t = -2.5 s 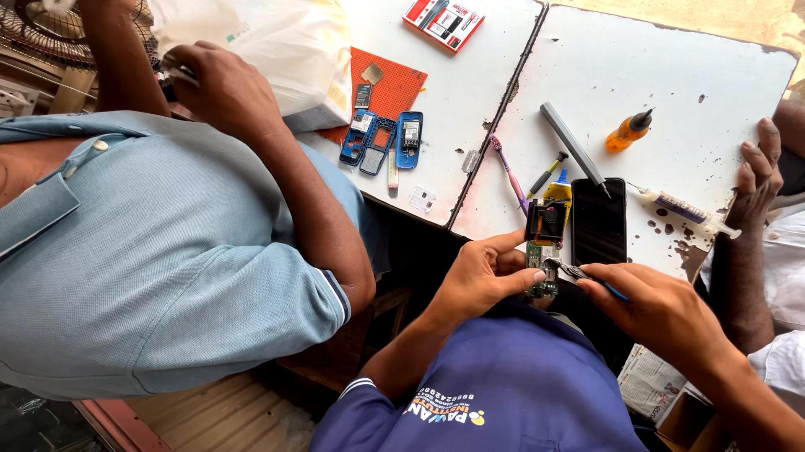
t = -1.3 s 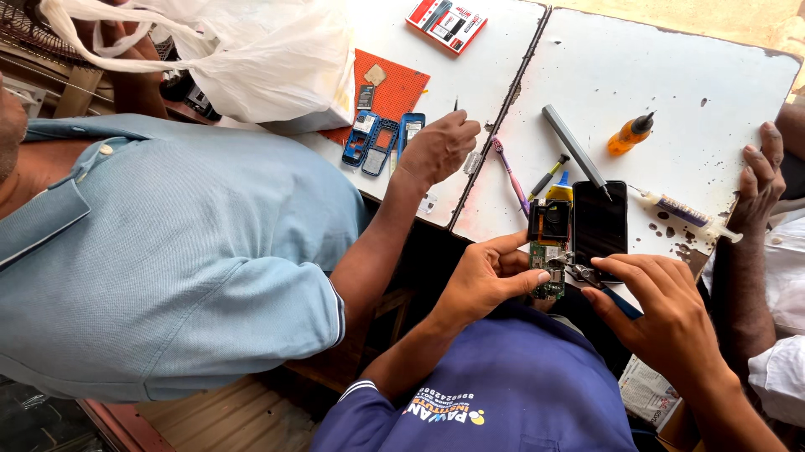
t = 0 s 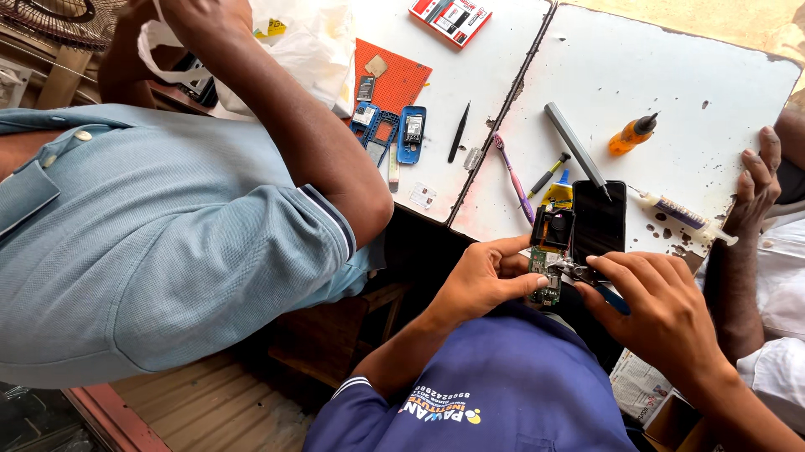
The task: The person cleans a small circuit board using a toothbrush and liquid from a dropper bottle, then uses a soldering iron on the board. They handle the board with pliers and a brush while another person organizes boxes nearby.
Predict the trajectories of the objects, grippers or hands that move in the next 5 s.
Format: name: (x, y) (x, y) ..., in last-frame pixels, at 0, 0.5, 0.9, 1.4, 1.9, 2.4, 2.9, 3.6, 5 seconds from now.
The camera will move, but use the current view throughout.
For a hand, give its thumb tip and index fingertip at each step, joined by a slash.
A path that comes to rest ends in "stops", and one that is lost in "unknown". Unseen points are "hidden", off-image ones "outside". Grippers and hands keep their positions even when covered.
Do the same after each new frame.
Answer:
green phone circuit board with black top: (548, 255) (552, 286) (548, 269) (550, 264) (553, 293) (556, 277) (561, 277) (561, 292) (553, 277)
blue-handled cutting pliers: (591, 281) (577, 302) (595, 286) (591, 288) (575, 307) (634, 284) (601, 295) (599, 303) (570, 290)
left hand: (543, 284)/(553, 240) (532, 310)/(559, 273) (533, 292)/(549, 252) (537, 289)/(550, 245) (531, 317)/(560, 282) (539, 299)/(558, 260) (542, 301)/(559, 261) (539, 313)/(555, 274) (542, 299)/(550, 255)
right hand: (583, 290)/(595, 259) (590, 302)/(603, 313) (593, 304)/(602, 269) (586, 302)/(598, 271) (587, 311)/(588, 314) (625, 302)/(632, 265) (596, 312)/(604, 278) (601, 323)/(599, 289) (598, 313)/(583, 275)

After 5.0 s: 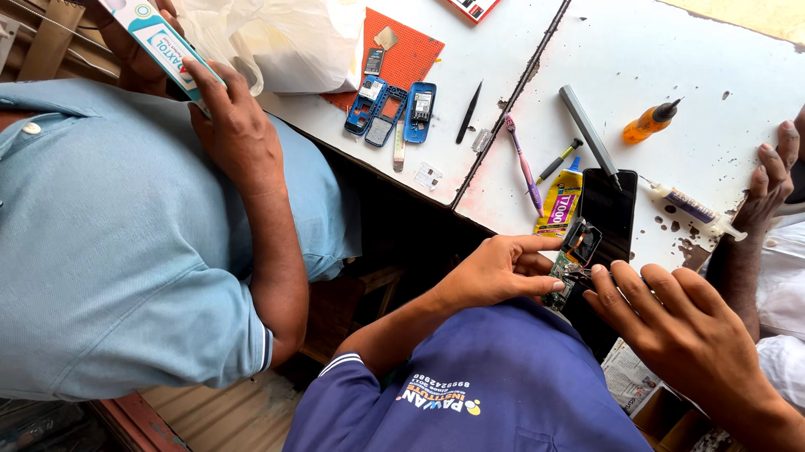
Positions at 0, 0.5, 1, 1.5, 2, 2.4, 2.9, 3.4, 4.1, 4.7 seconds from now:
green phone circuit board with black top: (569, 264) (573, 267) (574, 272) (569, 256) (574, 251) (585, 248) (585, 244) (574, 234) (579, 236) (587, 258)
blue-handled cutting pliers: (587, 280) (591, 285) (589, 291) (597, 286) (600, 280) (614, 276) (625, 273) (622, 270) (618, 264) (631, 279)
left hand: (556, 286)/(567, 240) (552, 290)/(568, 244) (546, 294)/(564, 251) (553, 284)/(560, 240) (561, 282)/(559, 238) (569, 280)/(567, 236) (571, 276)/(563, 235) (568, 262)/(560, 221) (575, 267)/(564, 224) (571, 287)/(571, 245)
right hand: (614, 305)/(604, 265) (604, 312)/(608, 270) (606, 301)/(606, 308) (587, 290)/(607, 260) (591, 290)/(604, 262) (610, 295)/(613, 267) (620, 287)/(619, 264) (613, 273)/(626, 247) (606, 276)/(619, 252) (619, 264)/(627, 285)

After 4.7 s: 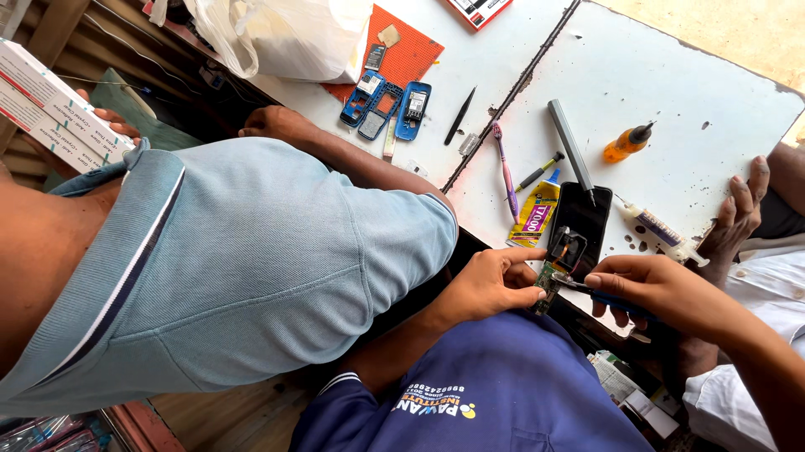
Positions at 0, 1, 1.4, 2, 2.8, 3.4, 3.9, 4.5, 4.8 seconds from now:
green phone circuit board with black top: (557, 269) (557, 239) (546, 264) (535, 271) (549, 270) (549, 267) (546, 265) (550, 258) (553, 260)
blue-handled cutting pliers: (596, 293) (600, 276) (588, 290) (589, 295) (595, 285) (593, 287) (576, 289) (586, 273) (589, 276)
left hand: (539, 295)/(544, 255) (543, 267)/(541, 230) (524, 275)/(547, 213) (520, 265)/(546, 216) (542, 270)/(560, 230) (541, 268)/(556, 230) (537, 263)/(558, 239) (546, 263)/(547, 223) (551, 264)/(554, 224)
right hand: (586, 278)/(592, 298) (570, 279)/(578, 262) (565, 304)/(566, 281) (573, 304)/(587, 268) (577, 300)/(579, 264) (581, 296)/(587, 268) (583, 281)/(579, 268) (592, 292)/(601, 262) (588, 293)/(600, 260)

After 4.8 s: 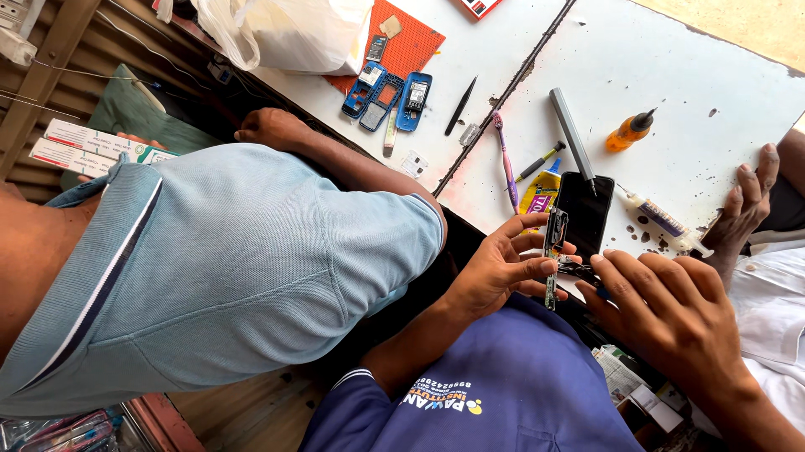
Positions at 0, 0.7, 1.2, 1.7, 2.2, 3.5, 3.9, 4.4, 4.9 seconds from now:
green phone circuit board with black top: (553, 257) (558, 259) (561, 261) (557, 272) (559, 266) (553, 271) (530, 256) (502, 268) (491, 267)
blue-handled cutting pliers: (590, 275) (599, 281) (588, 276) (594, 292) (596, 291) (598, 293) (606, 288) (655, 370) (702, 344)
left hand: (551, 263)/(555, 220) (554, 268)/(561, 220) (555, 267)/(569, 224) (550, 270)/(576, 248) (549, 277)/(562, 271) (527, 275)/(567, 277) (507, 264)/(547, 258) (480, 274)/(520, 267) (475, 274)/(509, 264)
right hand: (589, 292)/(602, 259) (595, 296)/(609, 260) (591, 306)/(602, 268) (584, 304)/(584, 276) (590, 305)/(609, 281) (605, 301)/(601, 283) (616, 298)/(610, 281) (681, 398)/(647, 371) (732, 358)/(681, 338)

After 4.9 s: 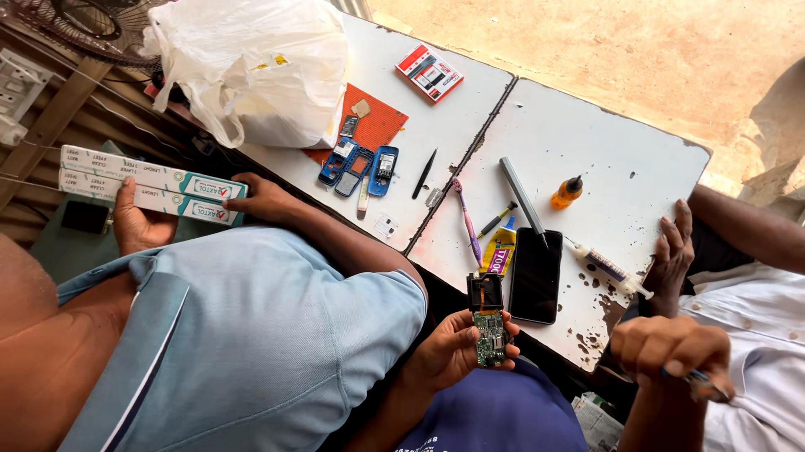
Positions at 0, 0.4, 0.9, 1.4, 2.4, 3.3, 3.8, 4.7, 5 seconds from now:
green phone circuit board with black top: (488, 319) (505, 345) (496, 356) (495, 375) (443, 325) (405, 284) (422, 270) stops
blue-handled cutting pliers: (692, 378) (632, 371) (572, 448) outside (558, 261) (485, 313) stops
orange dropper bottle with black cap: (566, 193) (566, 193) (566, 193) (566, 193) (566, 193) (538, 267) (505, 278) (510, 281) (511, 284)
left hand: (475, 328)/(504, 315) (499, 359)/(521, 345) (492, 366)/(504, 360) (491, 386)/(500, 380) (433, 343)/(464, 316) (422, 304)/(404, 265) (435, 291)/(427, 252) stops
right hand: (721, 389)/(673, 374) (642, 388)/(618, 373) outside/(583, 439) outside (556, 262)/(571, 245) (538, 281)/(544, 247) (529, 297)/(511, 264) stops

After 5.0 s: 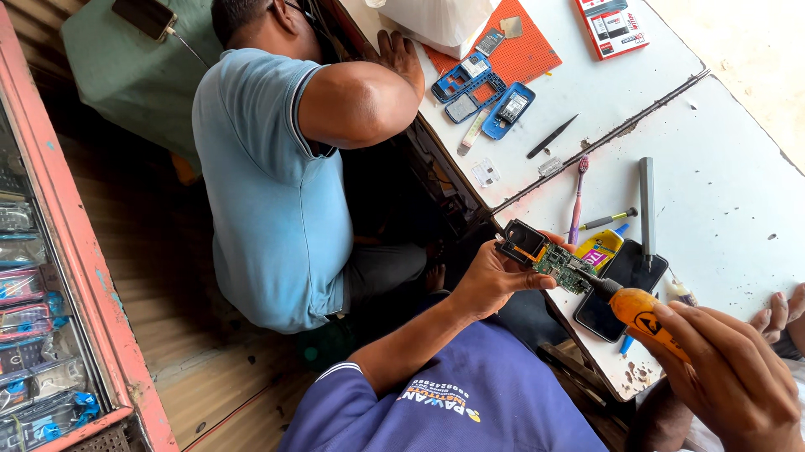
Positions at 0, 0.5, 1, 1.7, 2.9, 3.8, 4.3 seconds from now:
green phone circuit board with black top: (546, 256) (545, 257) (540, 253) (524, 252) (500, 255) (512, 260) (512, 260)
orange dropper bottle with black cap: (645, 316) (639, 313) (735, 287) (706, 238) (711, 243) stops
pink and purple toothbrush: (577, 201) (577, 201) (577, 201) (577, 201) (552, 286) (532, 301) (550, 291)
left hand: (550, 281)/(560, 244) (549, 281)/(558, 243) (543, 276)/(549, 238) (532, 276)/(533, 236) (478, 225)/(521, 235) (502, 239)/(525, 255) (501, 238)/(526, 255)
right hand: (650, 339)/(664, 304) (642, 338)/(656, 302) (716, 288)/(755, 287) (682, 240)/(708, 232) (575, 306)/(570, 285) (572, 332)/(548, 303) (576, 327)/(560, 300)

